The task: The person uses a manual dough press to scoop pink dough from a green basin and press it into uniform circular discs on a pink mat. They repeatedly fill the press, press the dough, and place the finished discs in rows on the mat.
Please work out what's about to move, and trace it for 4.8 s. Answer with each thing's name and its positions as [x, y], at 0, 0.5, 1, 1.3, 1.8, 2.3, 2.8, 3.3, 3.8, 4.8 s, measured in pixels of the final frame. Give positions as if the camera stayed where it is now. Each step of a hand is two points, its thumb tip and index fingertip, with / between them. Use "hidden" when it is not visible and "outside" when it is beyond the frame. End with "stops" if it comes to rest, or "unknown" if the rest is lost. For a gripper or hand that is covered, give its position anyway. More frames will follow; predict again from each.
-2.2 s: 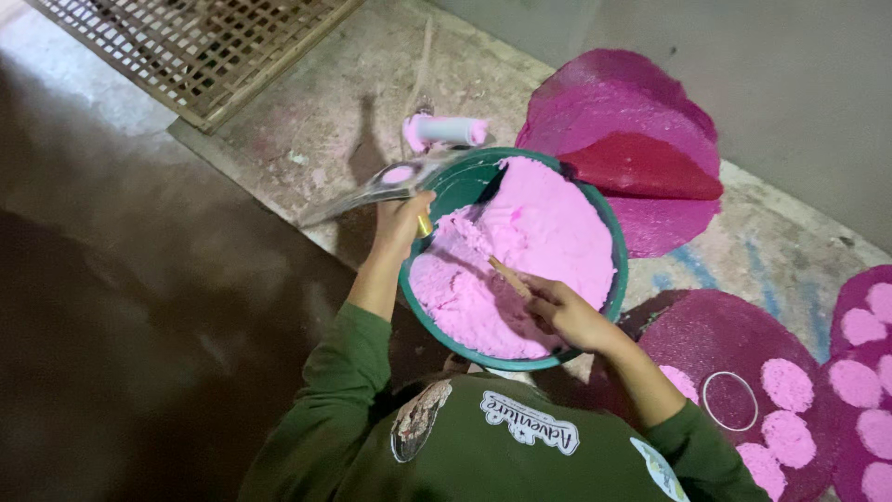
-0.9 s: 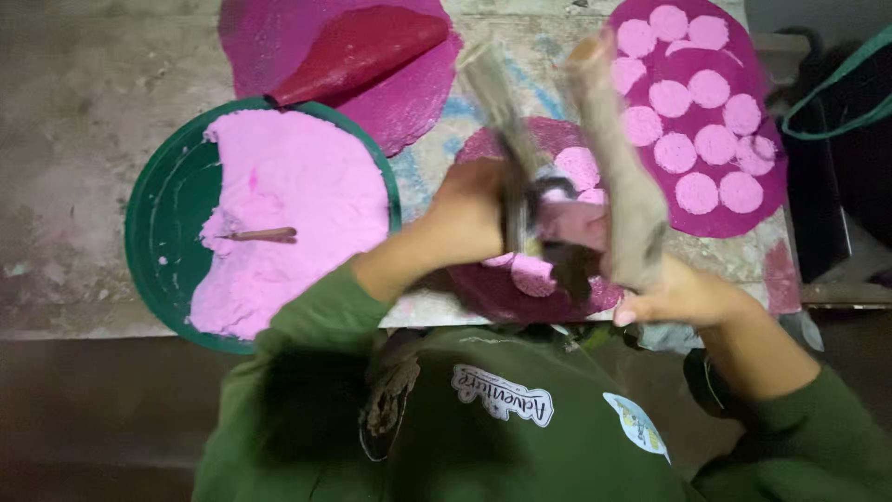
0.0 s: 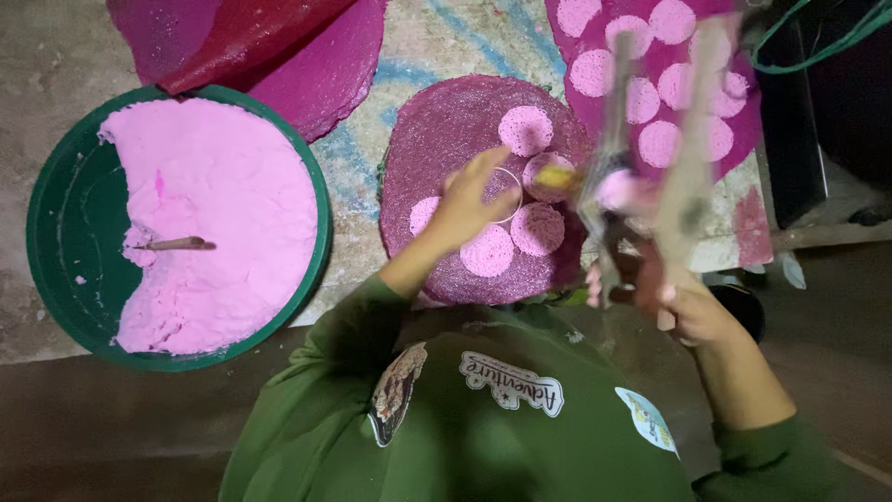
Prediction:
wooden dough press with brass nozzle: [634, 188] [555, 187] [508, 164] [528, 168] [503, 163] [517, 155] [552, 154] [694, 203] [671, 205] [646, 222]
white ring mold: [493, 195] [492, 196] [492, 196] [492, 196] [492, 196] [492, 196] [492, 196] [494, 186] [429, 147] [475, 223]
left hand: [519, 188]/[512, 145] [454, 120]/[461, 91] [399, 96]/[406, 94] [426, 109]/[437, 107] [406, 83]/[415, 87] [427, 73]/[437, 75] [476, 146]/[478, 117] [506, 219]/[478, 135] [392, 167]/[387, 144] [487, 253]/[447, 169]
right hand: [661, 294]/[610, 229] [620, 193]/[595, 230] [553, 178]/[579, 228] [567, 182]/[582, 234] [539, 182]/[540, 197] [565, 170]/[564, 203] [602, 206]/[573, 186] [722, 273]/[672, 222] [702, 272]/[643, 227] [679, 289]/[622, 264]

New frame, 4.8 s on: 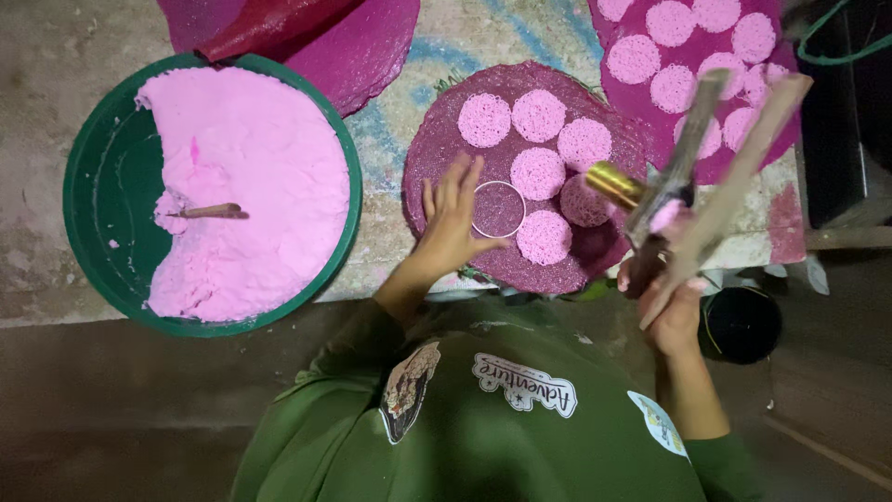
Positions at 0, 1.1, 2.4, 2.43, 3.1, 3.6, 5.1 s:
wooden dough press with brass nozzle: [675, 216] [521, 173] [524, 156] [524, 157] [624, 135] [547, 203] [69, 233]
wooden-handled dough scoop: [209, 211] [209, 211] [209, 211] [209, 211] [209, 211] [209, 211] [199, 162]
white ring mold: [498, 209] [496, 208] [496, 208] [496, 208] [497, 203] [448, 160] hidden
left hand: [508, 241]/[473, 153] [408, 110]/[432, 132] [439, 130]/[486, 146] [442, 138]/[483, 152] [502, 238]/[486, 160] [482, 219]/[480, 141] [99, 219]/[88, 212]
right hand: [705, 284]/[646, 258] [546, 191]/[573, 194] [563, 176]/[572, 193] [563, 175]/[573, 191] [661, 194]/[613, 197] [571, 255]/[593, 244] [219, 167]/[213, 155]

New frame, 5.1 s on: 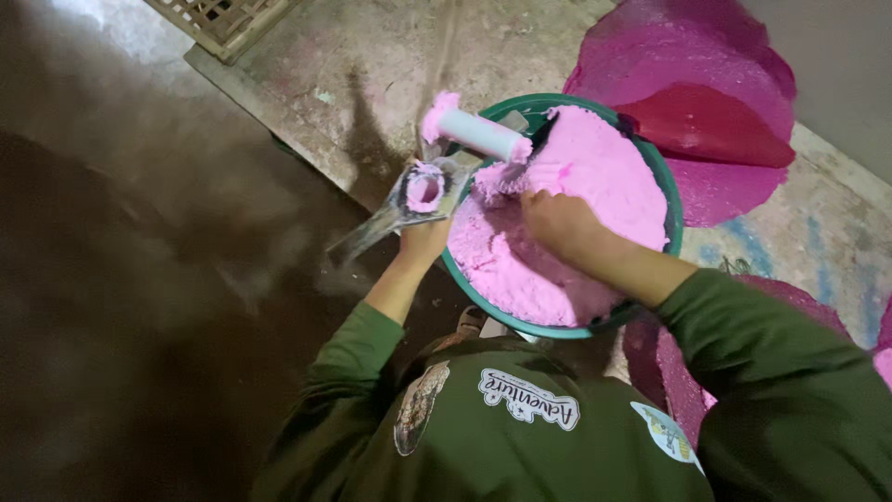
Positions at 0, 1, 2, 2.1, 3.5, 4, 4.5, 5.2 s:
wooden dough press with brass nozzle: [429, 181] [510, 207] [503, 183] [515, 188] [504, 138] [756, 399] [860, 470] outside
wooden-handled dough scoop: [519, 192] [616, 225] [611, 206] [608, 202] hidden [490, 268] stops
magenta mesh mat with dough discs: [725, 342] [725, 342] [725, 342] [725, 342] [725, 342] [725, 342] [725, 342] [767, 414]
left hand: [455, 189]/[453, 179] [528, 230]/[518, 158] [522, 200]/[512, 152] [534, 215]/[533, 158] [511, 173]/[530, 174] [677, 371]/[709, 342] [800, 469]/[865, 418] [682, 332]/[690, 309]
right hand: [536, 212]/[538, 201] [661, 230]/[638, 218] [715, 245]/[686, 215] [690, 231]/[658, 199] [591, 247]/[601, 198] outside outside/[820, 471] outside

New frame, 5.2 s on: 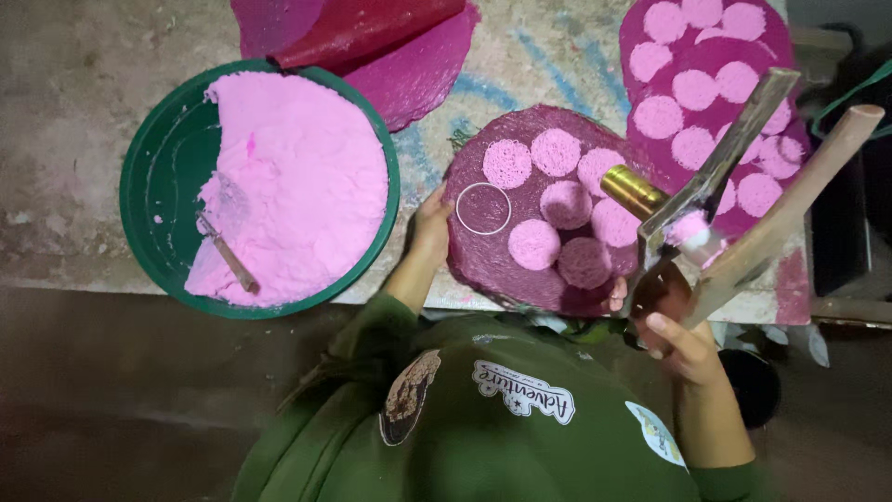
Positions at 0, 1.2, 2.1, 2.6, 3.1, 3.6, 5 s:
wooden dough press with brass nozzle: [693, 237] [535, 204] [507, 173] [506, 187] [508, 169] [521, 165] [365, 80]
white ring mold: [484, 208] [484, 208] [484, 208] [484, 208] [484, 208] [484, 208] [408, 270]
left hand: [456, 190]/[456, 166] [416, 135]/[435, 128] [408, 123]/[417, 125] [409, 142]/[418, 142] [411, 116]/[420, 120] [444, 174]/[448, 162] [421, 300]/[395, 244]
right hand: [653, 319]/[642, 271] [588, 208]/[580, 251] [534, 195]/[557, 200] [535, 203]/[555, 234] [537, 190]/[558, 211] [554, 195]/[547, 197] [382, 129]/[388, 101]

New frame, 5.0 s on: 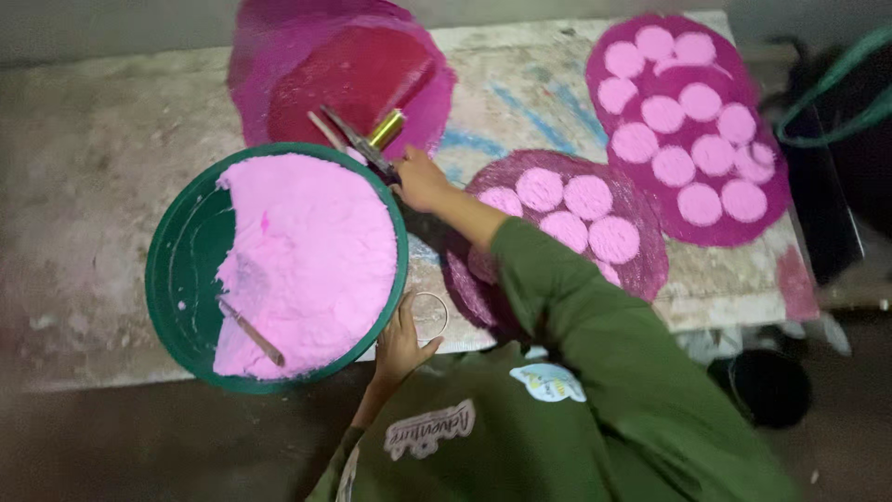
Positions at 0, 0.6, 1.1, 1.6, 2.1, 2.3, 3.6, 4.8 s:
magenta mesh mat with dough discs: [557, 237] [553, 252] [669, 241] [736, 237] [720, 221] stops
dark red mesh mat: [353, 86] [353, 86] [353, 86] [353, 86] [353, 86] [353, 86] [353, 86] [531, 160]
round woven bamboo tray: hidden hidden [563, 267] [563, 267] [584, 248] [553, 235] [418, 218] [418, 218]
left hand: [442, 342]/[410, 291] [460, 269]/[448, 242] [583, 194]/[593, 179] [705, 166]/[719, 160] [533, 202]/[534, 174] [457, 271]/[444, 240] [405, 333]/[420, 323] [470, 240]/[422, 205]
right hand: [384, 187]/[386, 161] [645, 205]/[652, 205] [810, 221]/[813, 219] [883, 253]/[883, 249] [652, 294]/[639, 279] [611, 278]/[599, 269] [555, 213]/[569, 188] [573, 251]/[562, 238]

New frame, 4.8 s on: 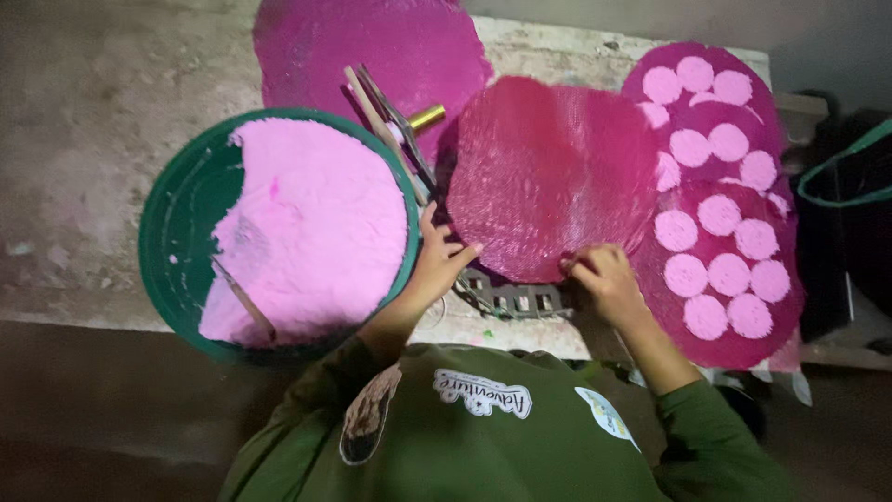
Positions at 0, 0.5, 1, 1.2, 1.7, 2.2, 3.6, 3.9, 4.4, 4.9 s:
wooden dough press with brass nozzle: [397, 131] [397, 131] [391, 114] [420, 60] [605, 173] [573, 195] [243, 326] [222, 260] [246, 218] [153, 287]
white ring mold: [425, 310] [425, 310] [425, 310] [425, 310] [501, 259] [497, 252] [497, 252] hidden hidden hidden
dark red mesh mat: [551, 179] [531, 202] stops
small scrap of pink dough: hidden hidden hidden [350, 73] [350, 73] [350, 73] [350, 73] [350, 73] [350, 73] [322, 54]
left hand: [475, 248]/[432, 203] [455, 305]/[449, 280] [402, 292]/[396, 270] [405, 307]/[402, 291] [480, 252]/[479, 240] [272, 312]/[241, 302] [242, 332]/[262, 306] [170, 264]/[197, 239] [257, 253]/[272, 259] [200, 308]/[201, 303]
right hand: [575, 277]/[567, 264] [525, 254]/[525, 230] [383, 142]/[407, 126] [418, 89]/[422, 100] [628, 238]/[599, 240] [534, 256]/[542, 223] [283, 325]/[286, 266] [360, 289]/[373, 260] [281, 5]/outside [307, 44]/[298, 47]

